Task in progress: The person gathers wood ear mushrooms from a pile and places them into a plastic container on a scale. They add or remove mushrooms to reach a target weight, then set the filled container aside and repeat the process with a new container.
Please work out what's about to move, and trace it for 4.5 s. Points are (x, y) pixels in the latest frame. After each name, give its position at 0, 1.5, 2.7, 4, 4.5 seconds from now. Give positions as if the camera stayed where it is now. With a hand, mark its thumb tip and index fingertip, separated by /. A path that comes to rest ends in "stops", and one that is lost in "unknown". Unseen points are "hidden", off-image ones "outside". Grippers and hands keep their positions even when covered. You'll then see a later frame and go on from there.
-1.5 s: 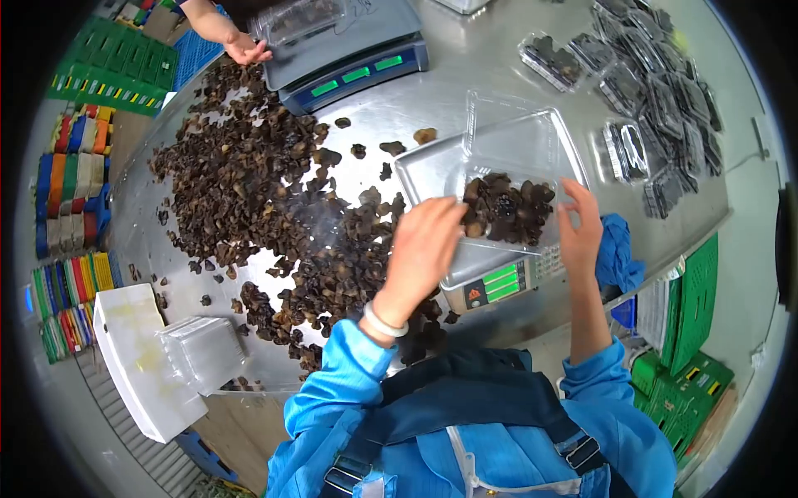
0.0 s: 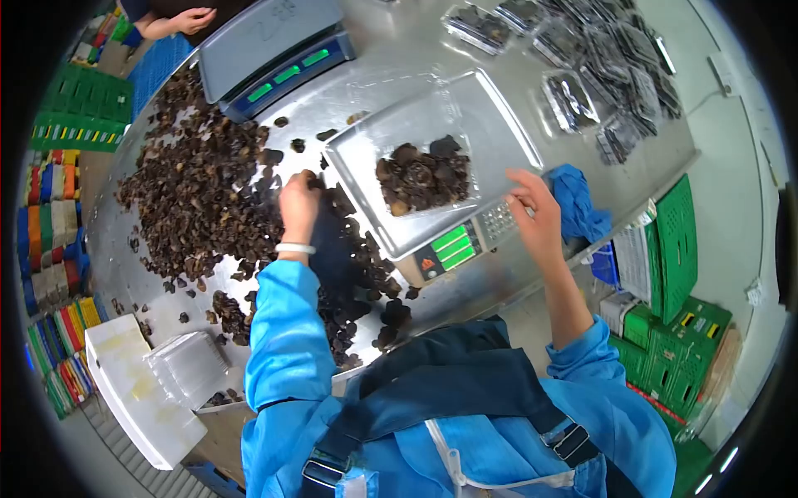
clear plastic clamshell container: (420, 162) (420, 162) (420, 162) (420, 162) (434, 170)
left hand: (313, 190)/(311, 174) (370, 170)/(363, 154) (432, 146)/(434, 135) (394, 125)/(392, 122) (393, 155)/(391, 151)
right hand: (511, 199)/(511, 175) (435, 141)/(433, 137) (452, 153)/(462, 142) (495, 192)/(495, 201) (505, 186)/(487, 189)

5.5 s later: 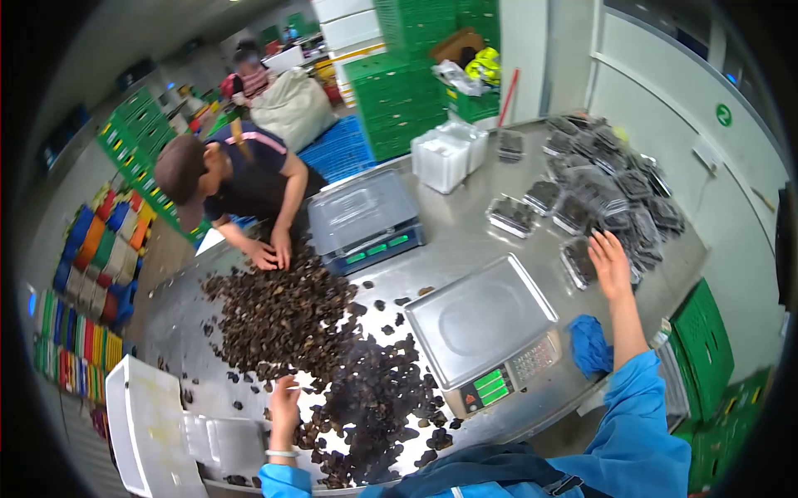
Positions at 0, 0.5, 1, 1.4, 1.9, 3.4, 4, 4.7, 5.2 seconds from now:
clear plastic clamshell container: hidden (223, 439) (211, 395) (466, 315) (489, 310) stops
large handful of wood ear mushrooms: hidden hidden hidden hidden (370, 433) (327, 404) (402, 358) (474, 327) (474, 327)
small handful of wood ear mushrooms: hidden hidden hidden hidden (396, 410) (378, 371) (485, 326) hidden hidden
left hand: (298, 391)/(293, 379) (224, 455)/(225, 458) (242, 427)/(238, 431) (320, 406)/(300, 389) (395, 444)/(389, 424) (314, 397)/(318, 383) (393, 350)/(398, 335) (452, 351)/(450, 327) (445, 426)/(443, 410)
right hand: (609, 238)/(604, 231) (473, 359)/(467, 349) (388, 401)/(369, 391) (469, 356)/(465, 351) (404, 437)/(384, 417) (378, 362)/(375, 356) (507, 323)/(509, 309) (544, 327)/(543, 315) (417, 406)/(401, 393)

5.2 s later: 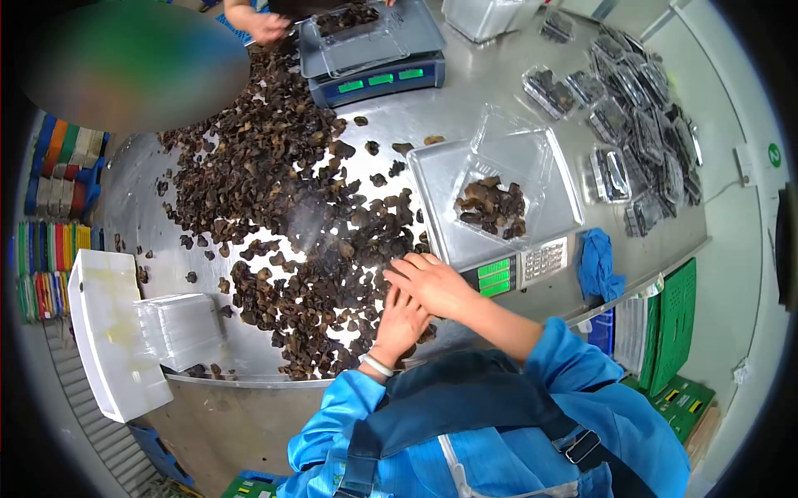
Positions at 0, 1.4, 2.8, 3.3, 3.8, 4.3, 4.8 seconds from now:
handful of wood ear mushrooms: (397, 271) (415, 268) (524, 195) hidden hidden hidden hidden
dark wood ear mushroom piece: hidden hidden hidden hidden (548, 219) (569, 218) (588, 211)
left hand: (431, 316)/(431, 296) (408, 302)/(401, 254) (402, 171)/(411, 160) (480, 178)/(481, 158) (532, 217)/(527, 212) (430, 326)/(426, 326) (338, 421)/(335, 422)
right hand: (407, 291)/(390, 270) (438, 283)/(426, 247) (569, 232)/(571, 223) (522, 216)/(524, 206) (546, 225)/(554, 212) (558, 221)/(565, 211) (598, 216)/(597, 197)

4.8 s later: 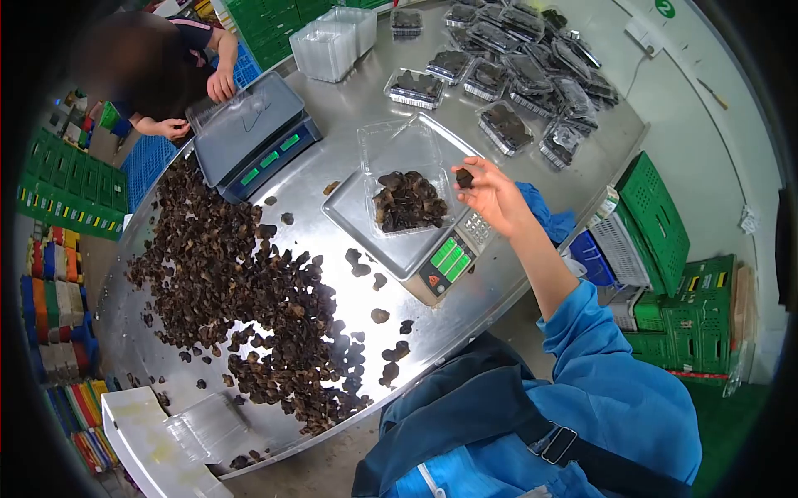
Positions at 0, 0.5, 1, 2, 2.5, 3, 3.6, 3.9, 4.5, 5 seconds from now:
clear plastic clamshell container: (407, 184) (407, 184) (407, 184) (409, 208) (409, 209) (496, 77) hidden hidden hidden hidden
clear plastic clamshell container: hidden hidden hidden hidden hidden hidden (184, 442) (242, 296) (400, 176) (400, 176)
dark wood ear mushroom piece: (464, 178) (407, 307) hidden hidden hidden hidden hidden hidden hidden hidden
left hand: (373, 458)/(372, 460) (369, 344)/(389, 329) (342, 256)/(325, 240) (384, 233)/(351, 218) (377, 250)/(376, 245) (203, 422)/(187, 431) (201, 442)/(203, 455) (257, 394)/(253, 393) (326, 405)/(293, 400) (259, 389)/(218, 379)
right hand: (474, 177)/(467, 162) (405, 324)/(391, 302) (430, 219)/(426, 188) (462, 214)/(454, 215) (453, 216)/(451, 210) (498, 98)/(490, 97) (334, 316)/(327, 312) (269, 376)/(257, 374) (350, 293)/(328, 281) (265, 359)/(237, 350)

